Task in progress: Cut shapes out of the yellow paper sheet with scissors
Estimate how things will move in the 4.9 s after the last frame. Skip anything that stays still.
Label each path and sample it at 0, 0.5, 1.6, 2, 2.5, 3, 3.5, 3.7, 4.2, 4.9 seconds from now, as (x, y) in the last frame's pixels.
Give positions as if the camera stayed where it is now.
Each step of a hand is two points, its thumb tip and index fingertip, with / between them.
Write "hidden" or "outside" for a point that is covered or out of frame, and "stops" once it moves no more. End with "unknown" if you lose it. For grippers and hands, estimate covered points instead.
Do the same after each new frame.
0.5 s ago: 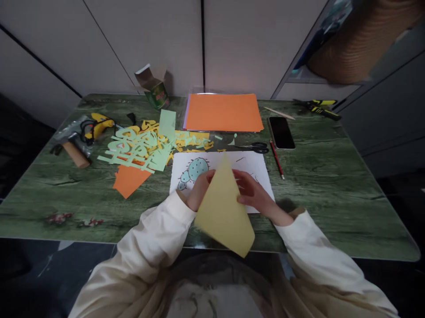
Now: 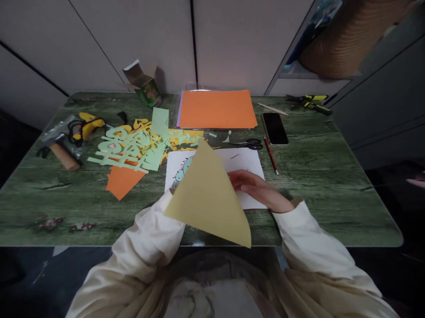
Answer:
yellow paper sheet: (209, 196) (230, 175) (229, 163) (236, 152) (223, 157) (231, 148) (233, 153) (230, 155) (227, 182) (220, 216)
right hand: (239, 189)/(228, 178) (260, 167)/(237, 164) (233, 184)/(223, 194) (275, 156)/(251, 147) (240, 184)/(225, 170) (297, 149)/(272, 144) (285, 155)/(268, 142) (244, 182)/(230, 168) (253, 183)/(247, 196) (245, 200)/(240, 211)

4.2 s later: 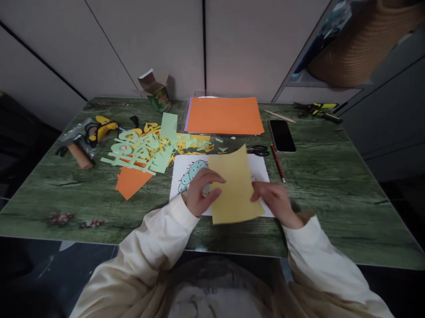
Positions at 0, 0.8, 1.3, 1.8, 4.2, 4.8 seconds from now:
yellow paper sheet: (233, 187) (225, 221) (245, 210) (247, 197) (239, 172) (244, 169)
left hand: (222, 189)/(226, 185) (229, 190)/(225, 196) (215, 171)/(209, 181) (199, 162)/(216, 174) (196, 158)/(203, 154) (210, 177)/(212, 162)
right hand: (259, 189)/(253, 202) (251, 206)/(245, 218) (292, 174)/(286, 194) (291, 163)/(290, 179) (272, 171)/(283, 151) (273, 169)/(281, 152)

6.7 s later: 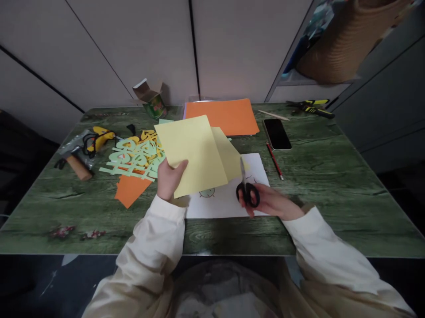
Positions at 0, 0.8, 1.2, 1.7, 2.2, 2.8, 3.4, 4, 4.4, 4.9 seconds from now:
black-handled scissors: (245, 184) (241, 198) stops
left hand: (187, 161)/(183, 157) (192, 161)/(187, 158) (196, 163)/(189, 158) stops
right hand: (251, 192)/(242, 195) (250, 202)/(237, 215) (248, 202)/(233, 212) (247, 200)/(237, 210) (248, 200)/(233, 210) (248, 201)/(233, 210) (248, 201)/(235, 211) stops

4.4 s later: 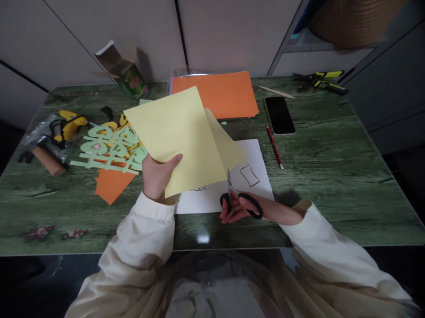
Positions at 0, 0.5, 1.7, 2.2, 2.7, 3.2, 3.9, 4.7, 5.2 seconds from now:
yellow paper sheet: (199, 142) (199, 142) (198, 142) (199, 142) (198, 142) (212, 167) (221, 162) (204, 129) (198, 116)
black-handled scissors: (233, 192) (234, 192) (233, 192) (233, 192) (233, 192) (275, 155) (285, 149) (310, 148) (242, 186)
left hand: (182, 155)/(171, 147) (182, 155)/(171, 147) (182, 156)/(171, 147) (182, 155)/(172, 147) (181, 155)/(170, 146) (196, 168)/(191, 158) (188, 164)/(187, 158) (171, 149)/(169, 144) (168, 150)/(166, 144)
right hand: (239, 200)/(228, 210) (239, 200)/(229, 209) (239, 200)/(228, 210) (237, 201)/(227, 209) (241, 200)/(229, 210) (263, 163)/(261, 158) (264, 156)/(277, 147) (294, 148)/(289, 143) (241, 191)/(240, 202)

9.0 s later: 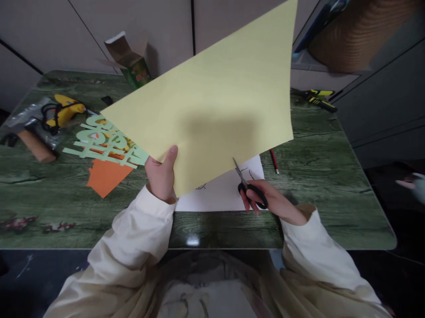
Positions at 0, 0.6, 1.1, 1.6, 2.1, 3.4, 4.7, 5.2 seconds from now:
yellow paper sheet: (212, 107) (212, 107) (212, 106) (212, 108) (212, 106) (214, 113) (214, 113) (216, 117)

